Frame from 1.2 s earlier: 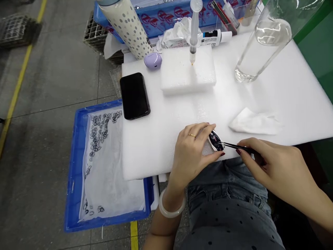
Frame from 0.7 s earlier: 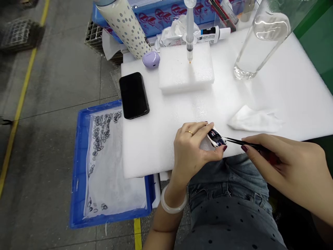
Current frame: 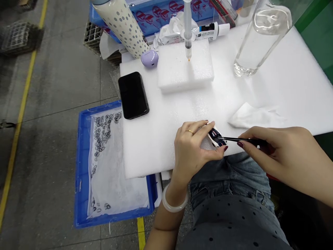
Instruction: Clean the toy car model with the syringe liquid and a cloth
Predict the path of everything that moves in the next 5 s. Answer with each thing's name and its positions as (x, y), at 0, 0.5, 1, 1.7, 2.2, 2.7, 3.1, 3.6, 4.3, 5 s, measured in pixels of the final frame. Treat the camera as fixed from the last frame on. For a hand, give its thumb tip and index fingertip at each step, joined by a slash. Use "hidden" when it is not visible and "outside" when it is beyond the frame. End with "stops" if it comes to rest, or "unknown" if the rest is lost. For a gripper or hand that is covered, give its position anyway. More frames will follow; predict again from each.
black and white toy car: (217, 138) (216, 141) (215, 139) (212, 131) (210, 128) stops
black and white toy car: hidden outside outside (284, 60) stops
black tweezers with yellow band: (245, 140) (266, 111) (285, 86) stops
white cloth: (255, 117) (255, 117) (255, 117) (238, 122) (269, 145) (263, 151) (267, 155) (250, 153) (247, 151) outside
left hand: (223, 144)/(216, 125) (219, 145)/(216, 126) (218, 144)/(220, 124) (215, 137)/(215, 117) (287, 156)/(253, 146) (287, 174)/(238, 146) (286, 185)/(242, 167) (272, 142)/(237, 151) (272, 158)/(234, 145) (225, 133)/(219, 122)

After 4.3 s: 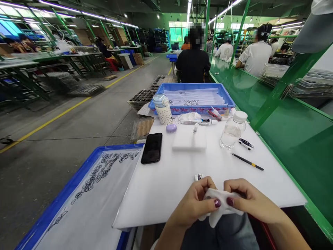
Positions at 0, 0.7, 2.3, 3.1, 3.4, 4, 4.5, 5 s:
white cloth: (221, 205) (259, 158) hidden hidden (280, 169) (243, 197) (203, 191) (205, 196)
left hand: (224, 204)/(212, 198) (208, 187)/(205, 179) (70, 204)/(65, 205) (93, 181)/(98, 173) (147, 196)/(158, 193) (176, 194)/(177, 188) (196, 192)/(198, 190) (198, 193)/(199, 190)
right hand: (225, 198)/(230, 204) (270, 140)/(265, 151) unknown

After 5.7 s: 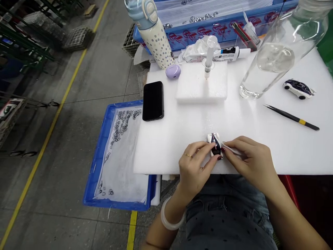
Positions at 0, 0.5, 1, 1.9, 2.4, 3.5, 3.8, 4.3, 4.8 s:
white cloth: (232, 149) (230, 149) (241, 156) (270, 129) stops
clear plastic syringe: (210, 56) (210, 56) (210, 56) (210, 56) (210, 56) (210, 56) (205, 71) hidden (266, 119)
left hand: (215, 153)/(215, 145) (211, 152)/(214, 142) (225, 157)/(218, 138) (213, 148)/(221, 139) (206, 152)/(214, 132) (212, 159)/(216, 135) (220, 158)/(219, 137) (218, 144)/(217, 132) (218, 143)/(217, 133)
right hand: (225, 148)/(222, 147) (221, 148)/(223, 148) (237, 154)/(233, 149) (227, 152)/(230, 145) (236, 149)/(229, 132) (226, 134)/(215, 125) (204, 77)/(206, 75) unknown

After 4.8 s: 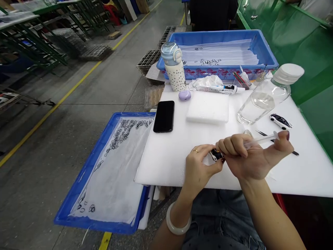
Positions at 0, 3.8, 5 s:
white cloth: (248, 135) (234, 207) (228, 181)
clear plastic syringe: (258, 142) (221, 102) (221, 102)
left hand: (219, 159)/(219, 149) (226, 193)/(230, 193) (223, 176)/(222, 173)
right hand: (289, 130)/(249, 156) (225, 191)/(220, 192) (237, 184)/(230, 178)

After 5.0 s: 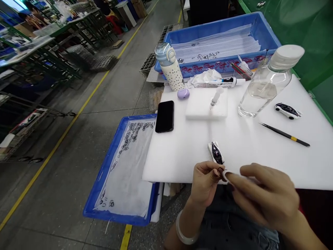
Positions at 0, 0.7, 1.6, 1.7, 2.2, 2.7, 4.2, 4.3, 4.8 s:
black and white toy car: (216, 153) (216, 153) (216, 153) (216, 153) (217, 155) (221, 158) hidden outside outside
black and white toy car: (288, 111) (288, 111) (288, 111) (288, 111) (288, 111) (288, 111) (288, 111) (288, 111) (211, 158)
white cloth: (226, 176) (229, 149) (226, 150) (226, 150) (229, 149) (220, 162) (254, 150) stops
left hand: (219, 171)/(220, 169) (214, 158)/(215, 153) (214, 158)/(215, 150) (214, 158)/(215, 150) (222, 167)/(221, 145) (216, 160)/(217, 149) (215, 160)/(219, 151) (214, 160)/(219, 151) (213, 165)/(214, 140)
right hand: (235, 178)/(227, 173) (231, 152)/(228, 152) (223, 153)/(223, 153) (223, 153)/(223, 153) (232, 155)/(228, 152) (227, 170)/(221, 162) unknown

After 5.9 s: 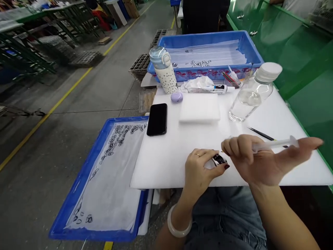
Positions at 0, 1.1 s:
clear plastic syringe: (268, 145) (259, 149)
right hand: (299, 132)/(247, 158) (296, 140)/(251, 166)

